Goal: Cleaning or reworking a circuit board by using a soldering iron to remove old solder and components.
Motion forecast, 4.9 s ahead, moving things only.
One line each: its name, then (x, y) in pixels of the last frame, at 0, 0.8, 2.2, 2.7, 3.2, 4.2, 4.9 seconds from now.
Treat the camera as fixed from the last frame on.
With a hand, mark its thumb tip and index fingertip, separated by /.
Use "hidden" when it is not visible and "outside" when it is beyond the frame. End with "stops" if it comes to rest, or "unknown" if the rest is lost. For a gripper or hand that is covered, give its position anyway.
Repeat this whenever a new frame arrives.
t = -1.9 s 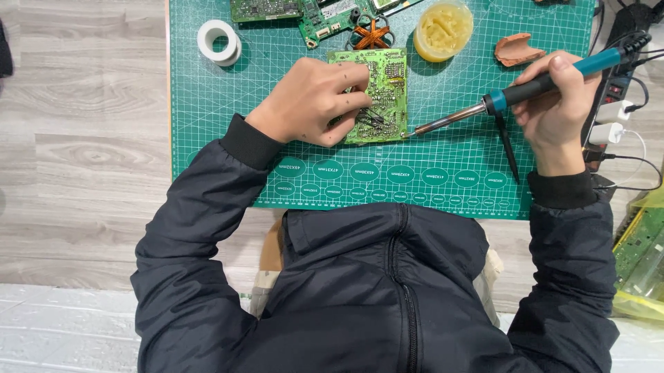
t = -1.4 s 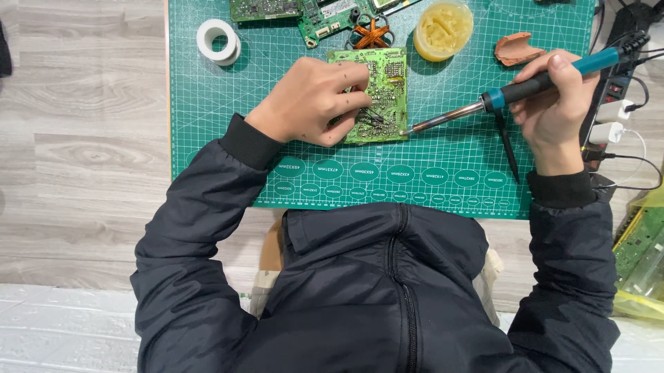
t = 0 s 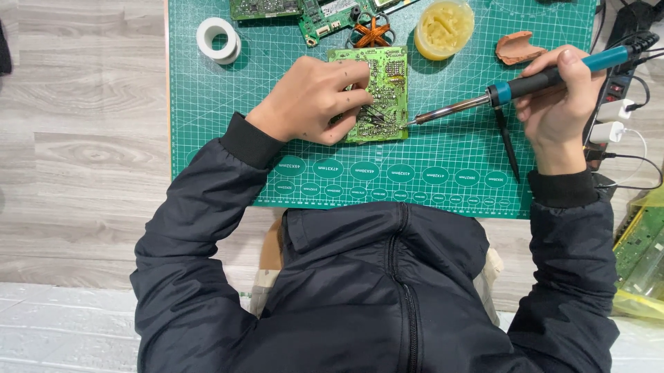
metal tweezers: (363, 110) (364, 110) (366, 111) (366, 111) (366, 111) (378, 115) (378, 115)
left hand: (350, 106)/(361, 101) (353, 107)/(360, 102) (354, 106)/(363, 101) (354, 108)/(363, 101) (354, 108)/(363, 101) (362, 112)/(373, 107) (362, 110)/(373, 107)

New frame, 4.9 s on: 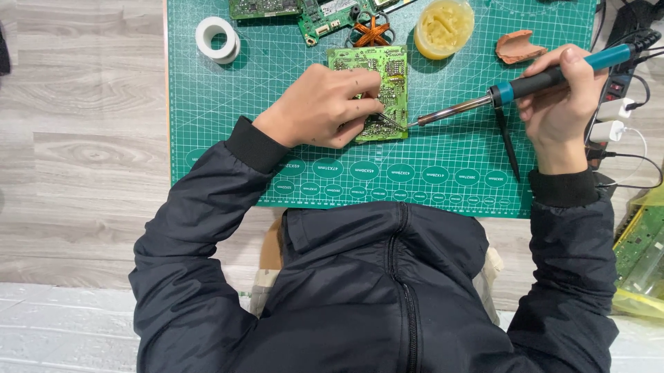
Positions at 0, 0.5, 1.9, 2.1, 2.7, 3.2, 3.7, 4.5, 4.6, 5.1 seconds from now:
teal and black soldering iron: (518, 89) (525, 81) (539, 70) (555, 64) (587, 36) (585, 12) (574, 8) (567, 17) (567, 19) (587, 30)
metal tweezers: (378, 115) (376, 110) (374, 102) (372, 98) (371, 89) stops
left hand: (361, 110)/(372, 107) (360, 109)/(373, 104) (360, 102)/(373, 95) (358, 98)/(370, 89) (358, 88)/(369, 82) stops
right hand: (572, 53)/(537, 74) (580, 42)/(545, 69) (597, 34)/(563, 59) (618, 36)/(580, 54) (638, 47)/(601, 31) (626, 38)/(607, 2) (609, 40)/outside (596, 43)/(583, 7) (598, 44)/(587, 7) (635, 56)/(609, 15)

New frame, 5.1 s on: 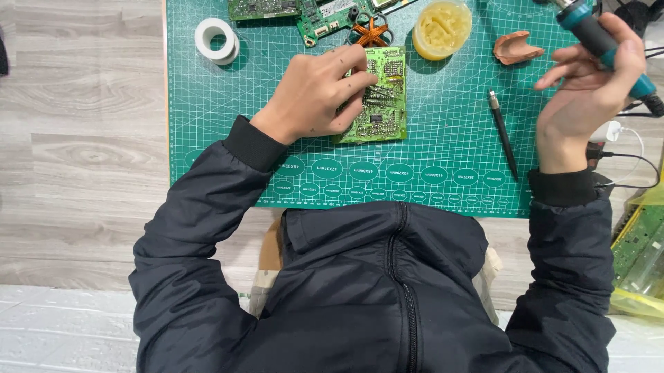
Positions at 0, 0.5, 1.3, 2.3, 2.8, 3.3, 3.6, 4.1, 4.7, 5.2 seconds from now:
teal and black soldering iron: (585, 29) (570, 70) (510, 89) (508, 89) (509, 89) (508, 89) (507, 90) (511, 89) (506, 91) (505, 92)
metal tweezers: (369, 88) (373, 102) (373, 100) (374, 100) (374, 100) (374, 97) (377, 102) (377, 110) (372, 85) (378, 87)
left hand: (358, 88)/(368, 82) (360, 102)/(371, 96) (361, 102)/(369, 94) (362, 101)/(370, 94) (361, 100)/(370, 93) (364, 97)/(379, 94) (368, 101)/(385, 100) (360, 110)/(382, 112) (363, 85)/(384, 83) (362, 84)/(380, 81)
right hand: (633, 55)/(606, 14) (648, 51)/(589, 74) (573, 44)/(526, 77) (572, 44)/(523, 77) (575, 46)/(525, 79) (571, 47)/(523, 77) (571, 47)/(523, 77) (576, 47)/(528, 78) (571, 49)/(522, 78) (570, 48)/(521, 78)

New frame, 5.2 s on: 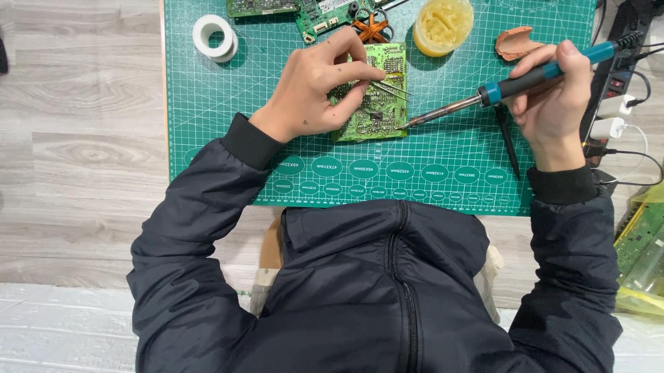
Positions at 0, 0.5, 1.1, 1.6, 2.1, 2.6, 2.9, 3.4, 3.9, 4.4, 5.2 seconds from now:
teal and black soldering iron: (505, 89) (513, 87) (571, 48) (585, 45) (596, 13) (587, 10) (591, 15) (595, 20) (592, 26) (592, 28) (598, 30)
metal tweezers: (377, 84) (375, 85) (370, 72) stops
left hand: (361, 81)/(379, 78) (361, 83)/(378, 82) (359, 67)/(367, 68) (359, 67)/(367, 68) (358, 69)/(367, 68) stops
right hand: (571, 44)/(522, 74) (581, 42)/(529, 74) (629, 33)/(574, 37) (635, 36)/(589, 28) (646, 44)/(619, 4) (637, 44)/outside (642, 44)/outside (651, 50)/(617, 9) (640, 51)/(614, 12) (619, 51)/(619, 37) (625, 55)/(619, 40)

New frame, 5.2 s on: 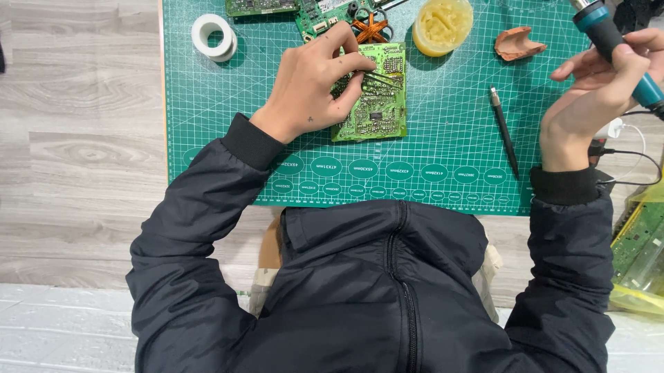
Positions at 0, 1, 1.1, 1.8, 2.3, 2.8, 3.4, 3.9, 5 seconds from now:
teal and black soldering iron: (600, 28) (566, 37) (563, 38) (566, 43) (554, 40) (538, 45) (546, 51) (577, 27) (582, 33)
right hand: (627, 54)/(621, 39) (563, 64)/(575, 49) (557, 65)/(568, 58) (557, 77)/(563, 72) (539, 68)/(540, 69) (502, 84)/(517, 64) (532, 94)/(526, 79) (578, 56)/(583, 45) (588, 56)/(598, 41)

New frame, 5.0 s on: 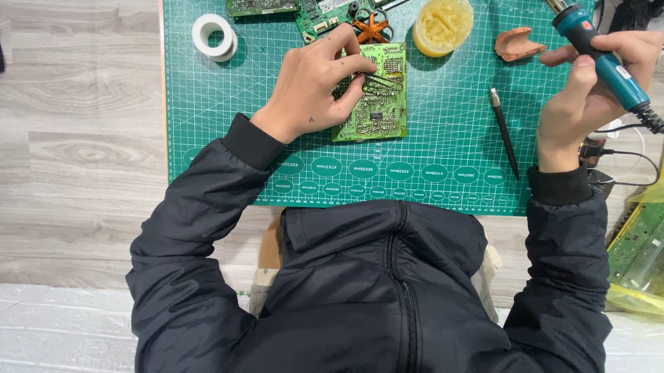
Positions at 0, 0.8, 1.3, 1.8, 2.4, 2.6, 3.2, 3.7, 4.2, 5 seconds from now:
teal and black soldering iron: (580, 33) (555, 33) (555, 38) (557, 39) (566, 43) (615, 27) (523, 72) (514, 88) (487, 87) (486, 88)
metal tweezers: (370, 76) (369, 75) (370, 75) (370, 75) (368, 70) (354, 43) (339, 31) (344, 38) stops
left hand: (360, 73)/(367, 71) (360, 72)/(367, 70) (360, 73)/(367, 70) (359, 73)/(366, 70) (357, 66)/(366, 65) (342, 45)/(351, 43) (329, 34)/(338, 28) (336, 44)/(343, 39) stops
right hand: (586, 56)/(596, 41) (550, 67)/(546, 59) (550, 73)/(544, 67) (553, 76)/(549, 67) (567, 75)/(564, 63) (628, 62)/(636, 40) (577, 44)/(551, 55) (545, 50)/(539, 71) (512, 63)/(512, 73) (511, 63)/(511, 74)

